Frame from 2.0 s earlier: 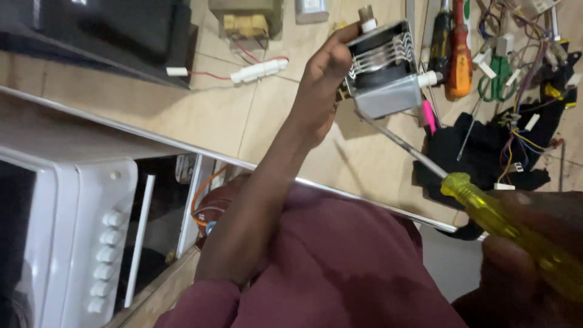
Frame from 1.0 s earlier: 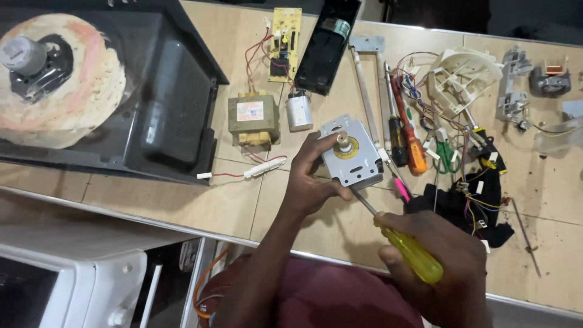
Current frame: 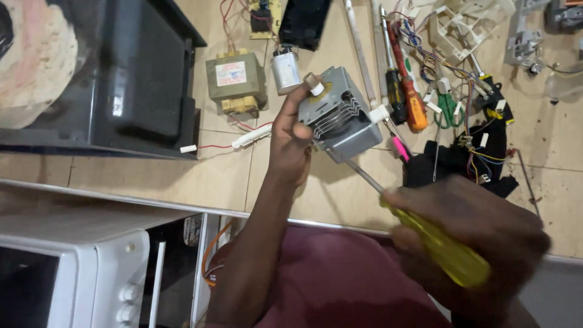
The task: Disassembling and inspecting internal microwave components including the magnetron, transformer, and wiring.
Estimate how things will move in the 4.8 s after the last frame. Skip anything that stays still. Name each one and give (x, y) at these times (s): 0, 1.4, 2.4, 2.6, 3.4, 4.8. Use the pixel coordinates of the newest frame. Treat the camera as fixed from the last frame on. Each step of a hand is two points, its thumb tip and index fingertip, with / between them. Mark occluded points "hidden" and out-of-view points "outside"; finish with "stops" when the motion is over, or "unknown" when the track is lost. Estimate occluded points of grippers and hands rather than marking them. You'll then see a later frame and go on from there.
metal magnetron: (339, 116) (341, 123) (333, 113) (346, 131) (402, 138) (346, 118)
yellow-handled screwdriver: (397, 206) hidden (573, 133) outside (537, 156) (350, 180)
left hand: (301, 133)/(312, 82) (278, 118)/(325, 82) (274, 101)/(320, 78) (284, 129)/(340, 100) (428, 203)/(347, 98) (358, 165)/(290, 106)
right hand: (395, 227)/(393, 197) (409, 237)/(401, 201) outside (580, 148)/(562, 108) (477, 128)/(417, 118) (332, 208)/(330, 188)

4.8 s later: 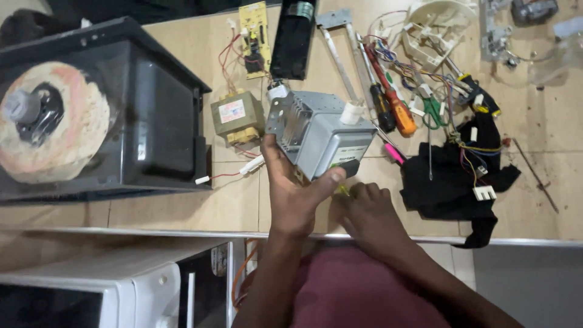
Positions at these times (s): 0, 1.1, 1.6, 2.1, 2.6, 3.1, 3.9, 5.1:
metal magnetron: (323, 135) (304, 173) (325, 146) (337, 143) (337, 157) (337, 165) (323, 152) (323, 139)
yellow-handled screwdriver: (343, 190) (337, 204) stops
pink toothbrush: (392, 150) (406, 134) (426, 127) (432, 107) (423, 77) (369, 109) (351, 127) (337, 118)
left hand: (337, 174)/(277, 132) (316, 212)/(275, 158) (334, 193)/(299, 127) (341, 186)/(314, 117) (343, 190)/(321, 128) (341, 196)/(318, 136) (350, 176)/(295, 125) (351, 165)/(292, 121)
right hand: (338, 220)/(334, 201) (400, 145)/(416, 143) (446, 101)/(443, 90) (465, 118)/(458, 101) (450, 89)/(437, 84) (390, 111)/(395, 114) (359, 144)/(376, 153) (356, 137)/(369, 146)

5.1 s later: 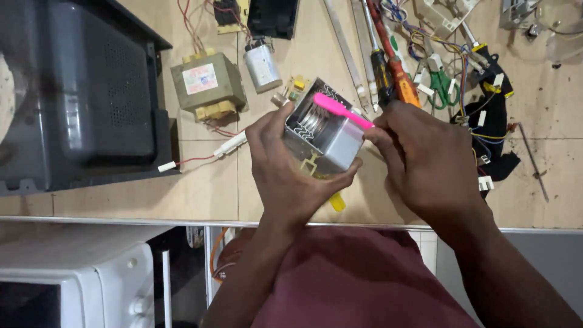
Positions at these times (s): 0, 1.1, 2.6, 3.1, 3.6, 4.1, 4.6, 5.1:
metal magnetron: (325, 129) (321, 128) (321, 129) (321, 128) (322, 128) (323, 127) (329, 138) (333, 150)
pink toothbrush: (364, 123) (350, 127) (354, 123) (354, 122) (354, 123) (347, 144) (365, 141) (397, 122)
left hand: (357, 162)/(286, 105) (355, 156)/(283, 105) (358, 160)/(286, 105) (359, 158)/(287, 104) (360, 160)/(288, 104) (356, 161)/(285, 107) (353, 171)/(291, 115) (347, 201)/(303, 119)
right hand: (369, 131)/(381, 141) (372, 152)/(352, 126) (379, 152)/(359, 124) (379, 152)/(360, 123) (381, 154)/(360, 120) (381, 159)/(362, 136) (381, 161)/(363, 138) (422, 130)/(406, 117)

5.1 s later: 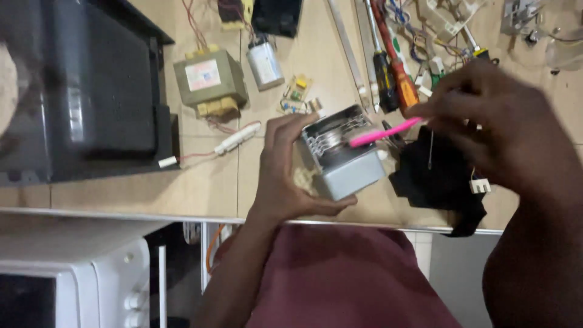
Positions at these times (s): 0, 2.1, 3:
metal magnetron: (342, 152) (360, 130) (352, 110)
pink toothbrush: (405, 126) (373, 201) (430, 133)
left hand: (354, 203)/(313, 120) (360, 202)/(323, 89) (359, 148)/(322, 77)
right hand: (430, 135)/(415, 121) (380, 175)/(374, 162) (439, 124)/(439, 132)

